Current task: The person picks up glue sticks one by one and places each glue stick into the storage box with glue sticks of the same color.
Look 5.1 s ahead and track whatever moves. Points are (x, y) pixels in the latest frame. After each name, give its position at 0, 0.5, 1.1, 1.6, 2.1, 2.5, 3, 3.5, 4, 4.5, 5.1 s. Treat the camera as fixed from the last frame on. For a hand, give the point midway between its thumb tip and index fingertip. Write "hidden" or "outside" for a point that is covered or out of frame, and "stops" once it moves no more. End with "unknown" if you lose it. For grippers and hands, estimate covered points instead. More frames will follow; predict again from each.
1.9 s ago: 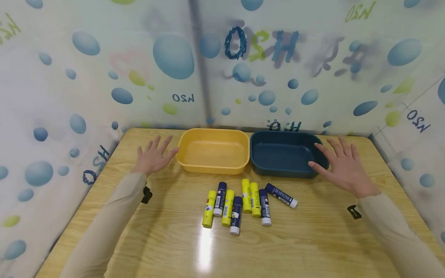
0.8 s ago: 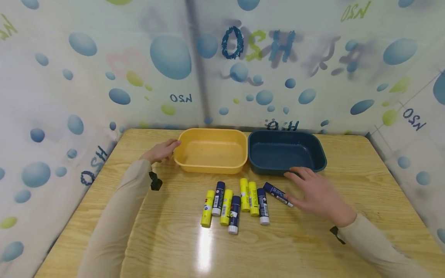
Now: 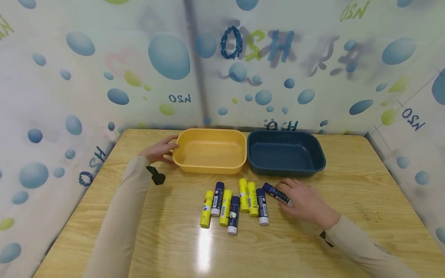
dark blue glue stick: (277, 194) (277, 193) (276, 193) (275, 191) (270, 186) (263, 181) (248, 169) (238, 154) (226, 142) (215, 143) (221, 149)
right hand: (274, 196) (274, 195) (270, 195) (269, 191) (264, 187) (256, 180) (242, 169) (232, 153) (221, 141) (210, 142) (216, 149)

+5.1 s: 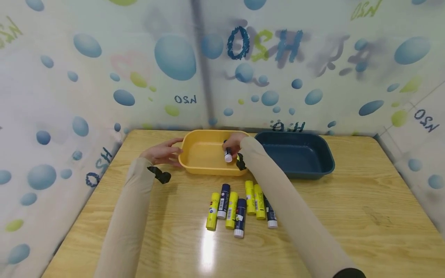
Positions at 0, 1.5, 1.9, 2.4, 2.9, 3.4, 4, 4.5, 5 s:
dark blue glue stick: (270, 211) (270, 211) (270, 211) (270, 211) (270, 211) (273, 213) (277, 218) (273, 208) (260, 193)
right hand: (222, 150) (238, 151) (246, 167) (255, 195) (268, 216) (269, 218) (272, 218) (270, 207) (256, 191)

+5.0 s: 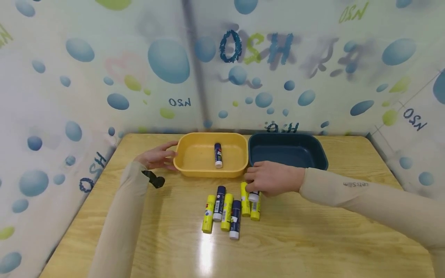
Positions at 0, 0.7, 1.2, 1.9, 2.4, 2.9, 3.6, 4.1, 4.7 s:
dark blue glue stick: (254, 194) (236, 172) (229, 164) (224, 164) (216, 167) (225, 166) (234, 161) stops
right hand: (251, 192) (232, 173) (225, 166) (221, 166) (212, 170) (219, 165) (215, 159) (222, 164) (234, 181)

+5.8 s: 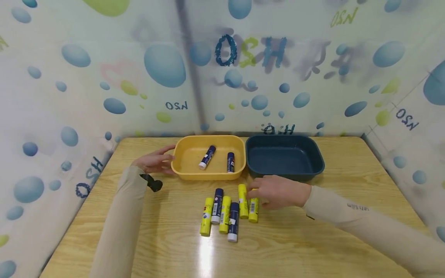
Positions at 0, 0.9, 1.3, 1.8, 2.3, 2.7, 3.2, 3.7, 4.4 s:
yellow glue stick: (254, 205) (254, 205) (254, 205) (254, 204) (254, 205) (256, 204) (257, 204) (258, 197) (267, 180)
right hand: (252, 204) (258, 204) (254, 200) (252, 199) (252, 202) (251, 202) (251, 200) (253, 194) (262, 177)

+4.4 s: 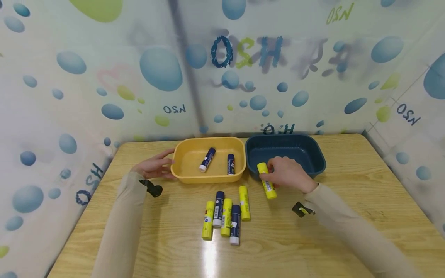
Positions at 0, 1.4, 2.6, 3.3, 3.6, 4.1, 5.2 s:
yellow glue stick: (267, 181) (272, 149) (283, 156) (293, 160) stops
right hand: (262, 178) (268, 147) (282, 153) (277, 153) (271, 157) (261, 170) (242, 205)

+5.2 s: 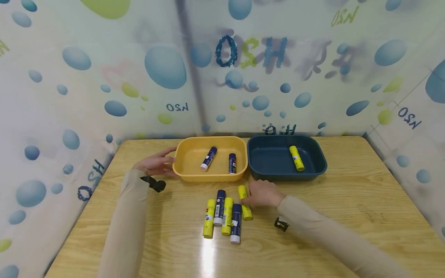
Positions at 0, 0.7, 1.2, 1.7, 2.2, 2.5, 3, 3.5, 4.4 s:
yellow glue stick: (245, 202) (245, 203) (246, 202) (248, 202) (252, 194) (254, 186) (258, 177) (262, 169) (270, 154)
right hand: (244, 204) (240, 202) (239, 201) (242, 201) (245, 192) (247, 184) (252, 175) (257, 166) (265, 152)

